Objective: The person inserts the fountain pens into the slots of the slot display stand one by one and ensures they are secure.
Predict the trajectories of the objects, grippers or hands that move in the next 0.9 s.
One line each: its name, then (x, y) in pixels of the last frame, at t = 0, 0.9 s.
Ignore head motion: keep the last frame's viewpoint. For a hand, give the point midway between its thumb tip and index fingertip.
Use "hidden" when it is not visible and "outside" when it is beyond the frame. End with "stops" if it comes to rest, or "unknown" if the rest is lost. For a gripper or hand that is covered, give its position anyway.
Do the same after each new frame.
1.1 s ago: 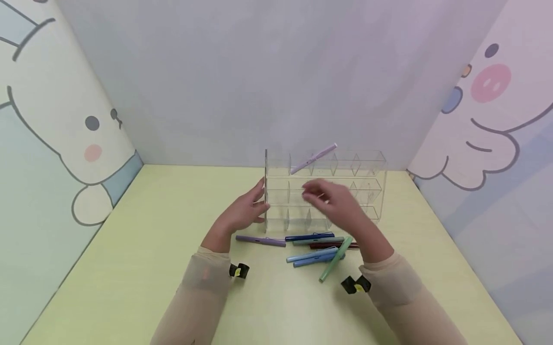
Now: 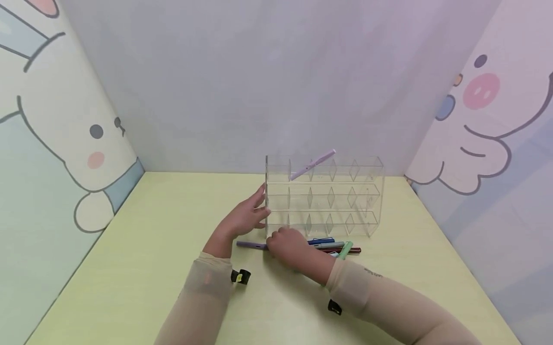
dark purple fountain pen: (259, 246) (272, 235)
right hand: (274, 252) (276, 235)

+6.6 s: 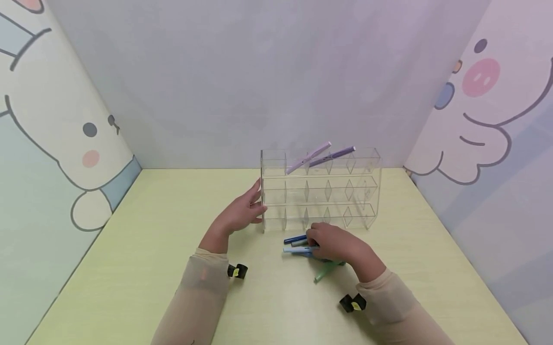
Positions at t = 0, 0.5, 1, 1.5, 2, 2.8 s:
pale sky-blue fountain pen: (305, 250) (307, 237) (324, 223) (348, 202) (376, 186) (389, 158)
right hand: (316, 252) (314, 242) (332, 223) (362, 199) (393, 173) (419, 146)

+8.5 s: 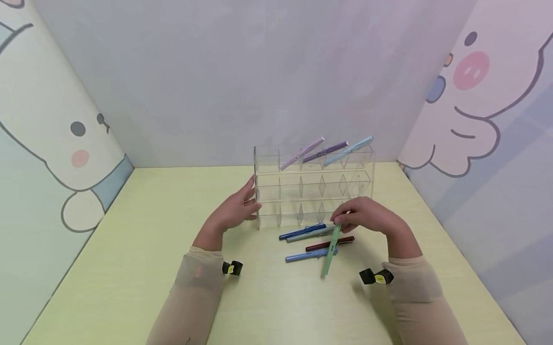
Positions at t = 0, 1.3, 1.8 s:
mint green fountain pen: (332, 249) (314, 179) (305, 181)
right hand: (336, 223) (335, 171) (322, 176)

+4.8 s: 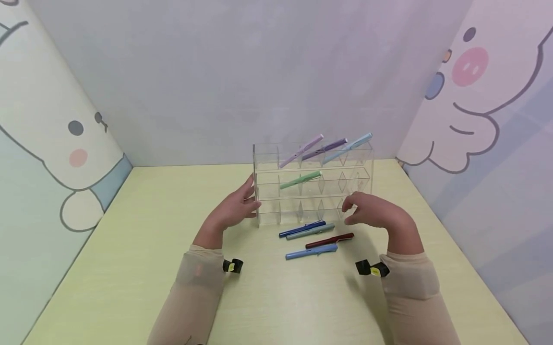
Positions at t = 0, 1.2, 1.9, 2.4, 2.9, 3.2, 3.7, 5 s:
dark red fountain pen: (330, 241) (328, 238) (326, 243) (327, 234) (328, 218) (335, 196) (350, 170) (326, 178)
right hand: (346, 218) (349, 241) (345, 246) (348, 233) (337, 209) (348, 183) (374, 163) (345, 172)

